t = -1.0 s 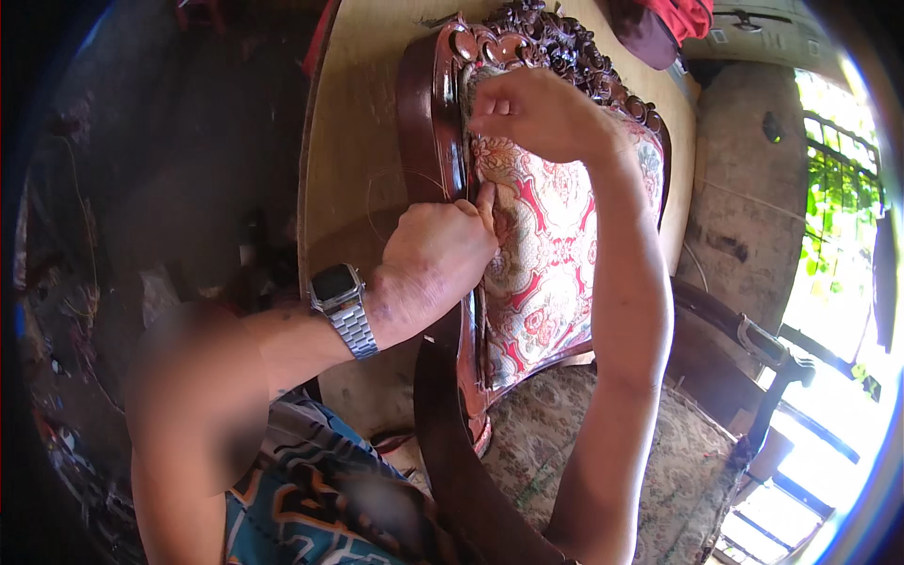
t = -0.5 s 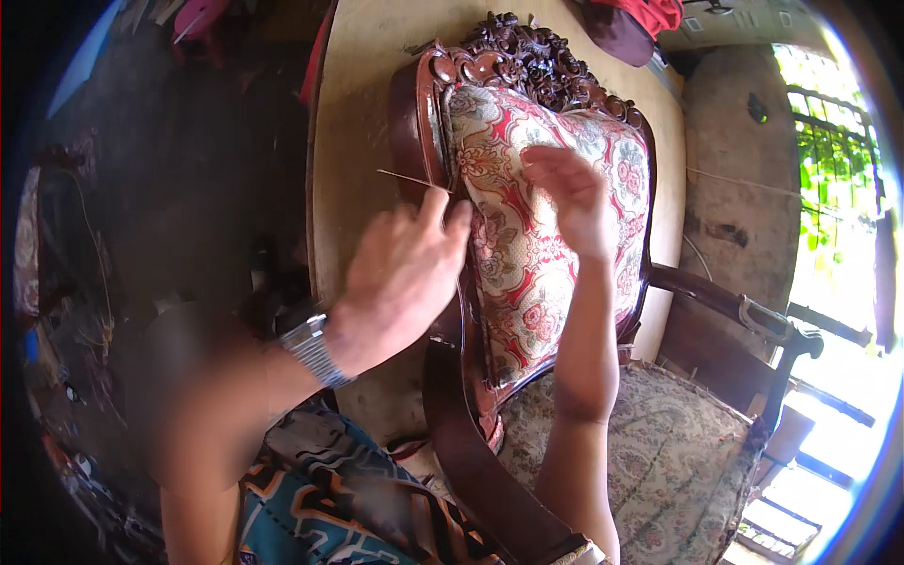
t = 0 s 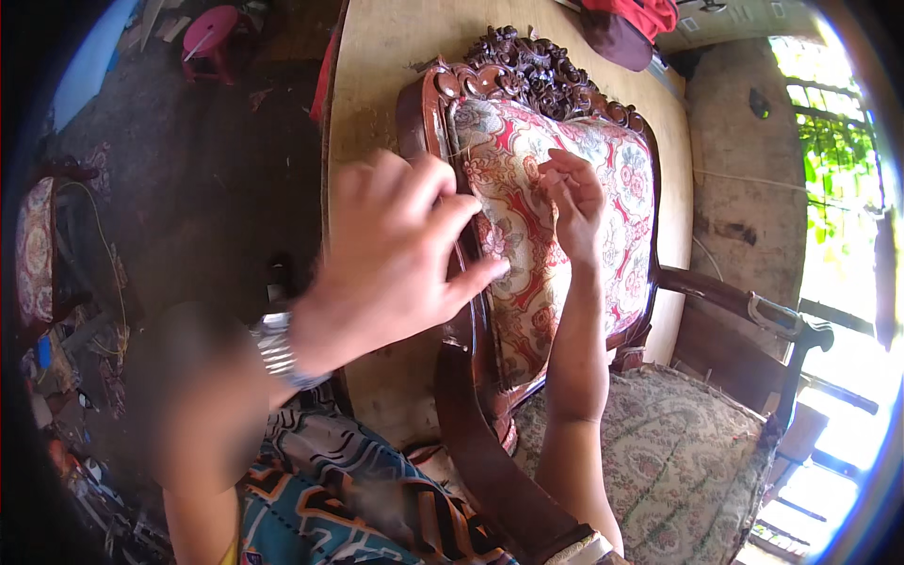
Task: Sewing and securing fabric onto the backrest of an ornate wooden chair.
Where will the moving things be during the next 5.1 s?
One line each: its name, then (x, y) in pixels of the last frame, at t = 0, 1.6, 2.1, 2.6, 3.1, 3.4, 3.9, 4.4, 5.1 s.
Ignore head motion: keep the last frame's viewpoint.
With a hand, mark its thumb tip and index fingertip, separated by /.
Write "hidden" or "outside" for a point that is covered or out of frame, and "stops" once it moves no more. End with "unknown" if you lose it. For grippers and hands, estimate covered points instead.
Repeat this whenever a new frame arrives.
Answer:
sewing needle with tan thread: (458, 154) (460, 251) (496, 274) (465, 307) (495, 311) (448, 222) (498, 236) (471, 257) (467, 255)
left hand: (481, 238)/(455, 205) (435, 243)/(405, 255) (488, 311)/(495, 283) (436, 365)/(461, 330) (504, 357)/(517, 321) (401, 227)/(438, 197) (492, 228)/(503, 211) (479, 223)/(496, 221) (484, 227)/(495, 224)
right hand: (542, 172)/(544, 154) (630, 247)/(627, 241) (481, 191)/(487, 185) (487, 202)/(488, 198) (491, 223)/(519, 234) (496, 257)/(529, 269) (618, 274)/(589, 301) (479, 267)/(517, 249) (495, 253)/(505, 257)

